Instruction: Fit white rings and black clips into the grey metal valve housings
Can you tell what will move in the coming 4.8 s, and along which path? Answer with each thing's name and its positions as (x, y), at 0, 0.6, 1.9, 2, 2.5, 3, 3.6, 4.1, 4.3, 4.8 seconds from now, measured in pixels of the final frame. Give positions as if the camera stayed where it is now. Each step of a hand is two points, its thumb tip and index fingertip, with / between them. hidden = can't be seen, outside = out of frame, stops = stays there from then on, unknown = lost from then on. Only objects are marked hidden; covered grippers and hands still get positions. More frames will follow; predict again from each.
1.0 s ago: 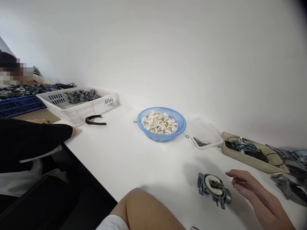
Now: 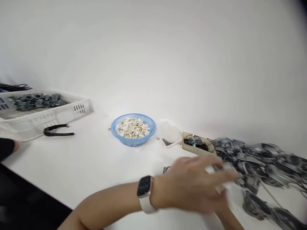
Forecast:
grey metal valve housing with white ring: (166, 171) (173, 177) stops
right hand: (183, 170)/(181, 169) (183, 181)/(177, 170) stops

